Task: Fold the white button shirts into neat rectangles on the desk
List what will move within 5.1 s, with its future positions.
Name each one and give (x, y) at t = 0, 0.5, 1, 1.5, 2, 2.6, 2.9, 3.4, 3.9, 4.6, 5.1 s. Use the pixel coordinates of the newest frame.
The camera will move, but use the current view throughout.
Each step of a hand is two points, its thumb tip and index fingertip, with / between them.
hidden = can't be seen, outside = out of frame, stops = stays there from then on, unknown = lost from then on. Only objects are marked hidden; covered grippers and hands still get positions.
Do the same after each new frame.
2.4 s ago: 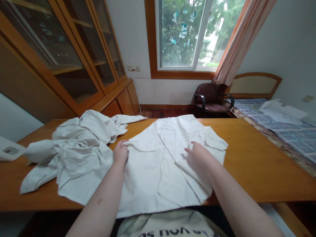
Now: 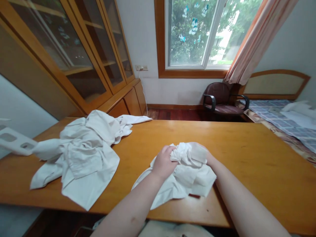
white button shirt: (184, 171) (96, 128) (98, 138) (96, 146) stops
left hand: (175, 161)/(176, 149) (98, 137)/(91, 122) (122, 135)/(113, 125) (117, 143)/(109, 135) (159, 141)/(160, 138) (167, 142)/(168, 139) (165, 139)/(163, 133) (169, 142)/(162, 132) (169, 143)/(161, 133) unknown
right hand: (190, 150)/(188, 147) (193, 147)/(189, 147) (193, 147)/(190, 147) (193, 147)/(190, 147) (192, 147)/(192, 149) (189, 146)/(191, 139) (186, 141)/(197, 132) (182, 144)/(190, 131) (182, 145)/(191, 133) unknown

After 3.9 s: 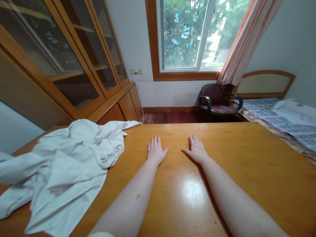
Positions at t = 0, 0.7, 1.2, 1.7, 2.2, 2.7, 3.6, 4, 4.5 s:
white button shirt: (86, 157) (86, 157) (86, 157) (86, 157) (86, 157) (86, 157) (89, 157) (110, 153) (110, 154)

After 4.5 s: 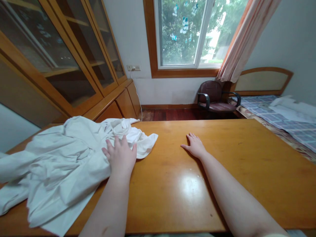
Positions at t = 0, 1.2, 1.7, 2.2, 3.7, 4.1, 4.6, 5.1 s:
white button shirt: (106, 151) (148, 148) (150, 149) (155, 152) (151, 149) (150, 147) (155, 152) (153, 151)
left hand: (134, 144)/(126, 138) (167, 173)/(173, 161) (142, 150)/(140, 141) (149, 148)/(144, 139) (171, 164)/(167, 143) (163, 155)/(166, 155) (150, 156)/(151, 153) (134, 147)/(132, 143)
right hand: (182, 145)/(187, 135) (183, 142)/(186, 136) (183, 142)/(186, 137) (184, 137)/(181, 135) (178, 149)/(173, 146) (182, 142)/(182, 143) (189, 138)/(196, 128) (176, 149)/(173, 142)

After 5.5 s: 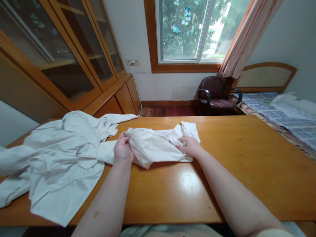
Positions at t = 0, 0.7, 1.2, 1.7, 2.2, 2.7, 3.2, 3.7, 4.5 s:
white button shirt: (153, 145) (158, 142) (161, 140) (158, 137) (155, 137) (156, 139) (154, 144) (155, 142) (156, 139)

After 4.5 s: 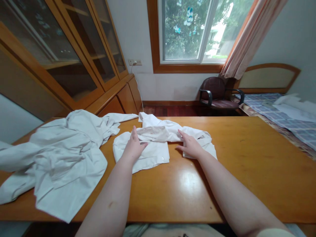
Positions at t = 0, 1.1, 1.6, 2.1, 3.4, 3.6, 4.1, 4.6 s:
white button shirt: (158, 138) (164, 141) (167, 158) (168, 157) (166, 155) (166, 155) (171, 145) (172, 140)
left hand: (146, 142)/(135, 127) (151, 145)/(155, 137) (163, 159)/(165, 152) (150, 141)/(154, 142) (157, 144)/(156, 136) (157, 142)/(156, 137) (157, 143)/(156, 141) (156, 142)/(155, 135)
right hand: (178, 146)/(178, 130) (187, 141)/(184, 144) (199, 131)/(183, 136) (191, 142)/(185, 139) (181, 140)/(178, 137) (179, 142)/(177, 139) (190, 134)/(188, 134) (189, 138)/(190, 141)

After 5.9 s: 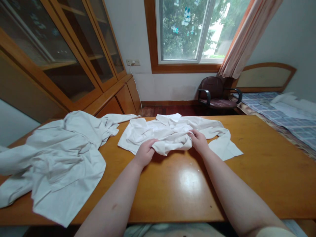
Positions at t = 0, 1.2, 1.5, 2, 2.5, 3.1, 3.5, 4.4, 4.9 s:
left hand: (155, 147)/(161, 143) (164, 156)/(168, 141) (162, 154)/(162, 143) (168, 156)/(172, 155) (155, 148)/(151, 155) (161, 150)/(162, 141) (152, 143)/(152, 136) (135, 140)/(136, 141) (124, 145)/(124, 144)
right hand: (189, 134)/(187, 134) (180, 141)/(180, 142) (181, 140)/(182, 143) (181, 140)/(182, 143) (181, 140)/(182, 143) (183, 138)/(184, 141) (186, 136)/(188, 137) (199, 132)/(200, 130) (196, 132)/(195, 137)

